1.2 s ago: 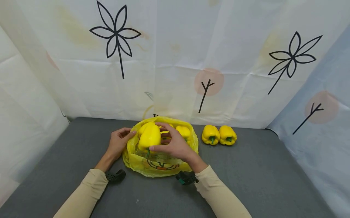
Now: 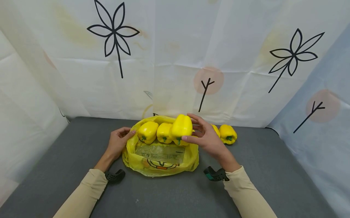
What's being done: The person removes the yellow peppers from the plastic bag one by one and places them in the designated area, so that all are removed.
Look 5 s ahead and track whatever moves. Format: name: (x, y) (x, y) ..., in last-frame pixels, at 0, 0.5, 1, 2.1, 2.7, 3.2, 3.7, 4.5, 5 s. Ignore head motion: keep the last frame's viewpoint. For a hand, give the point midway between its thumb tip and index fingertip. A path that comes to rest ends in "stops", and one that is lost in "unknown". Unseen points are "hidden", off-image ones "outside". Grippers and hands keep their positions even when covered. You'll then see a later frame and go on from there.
yellow bell pepper: (182, 129) (202, 125) (216, 123) (244, 121) (250, 125) (251, 129) (250, 136) (246, 137) (245, 136)
right hand: (184, 125) (205, 124) (221, 121) (251, 118) (257, 120) (257, 125) (255, 131) (250, 132) (250, 132)

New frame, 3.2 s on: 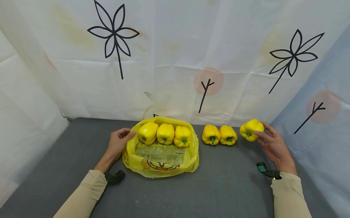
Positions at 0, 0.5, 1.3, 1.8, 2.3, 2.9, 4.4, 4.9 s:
yellow bell pepper: (252, 130) (250, 137) (246, 137) stops
right hand: (258, 126) (255, 132) (250, 133) (250, 132) (249, 132) (247, 131) (248, 130) (251, 130)

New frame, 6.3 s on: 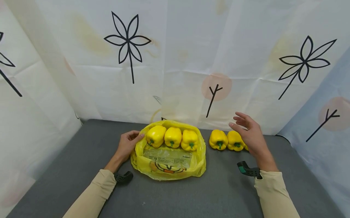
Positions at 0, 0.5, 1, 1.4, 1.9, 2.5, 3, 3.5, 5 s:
right hand: (233, 118) (220, 118) (211, 122) (200, 127) (192, 133) (191, 135) stops

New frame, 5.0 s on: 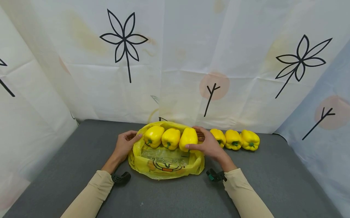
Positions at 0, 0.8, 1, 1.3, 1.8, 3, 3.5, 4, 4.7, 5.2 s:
yellow bell pepper: (189, 139) (199, 137) (203, 138) (209, 140) (218, 146) (220, 157) stops
right hand: (189, 136) (200, 134) (204, 135) (211, 137) (219, 142) (222, 152) (221, 153) (221, 152) stops

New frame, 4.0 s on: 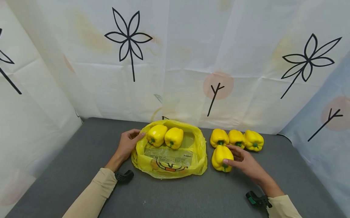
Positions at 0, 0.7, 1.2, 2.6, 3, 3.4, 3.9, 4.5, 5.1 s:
right hand: (224, 152) (225, 152) (227, 151) (223, 136) (213, 131) (205, 127) (197, 121) (192, 114) (189, 116)

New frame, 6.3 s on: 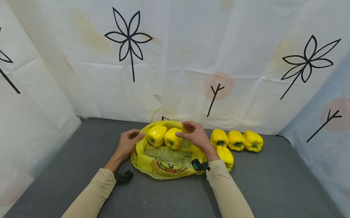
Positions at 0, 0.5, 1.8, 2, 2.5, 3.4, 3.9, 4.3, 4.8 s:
yellow bell pepper: (173, 138) (174, 139) (175, 136) (175, 133) (177, 129) (183, 124) (191, 126) (198, 131) (210, 135)
right hand: (178, 129) (176, 132) (176, 132) (176, 130) (177, 126) (186, 120) (194, 122) (201, 127) (213, 131)

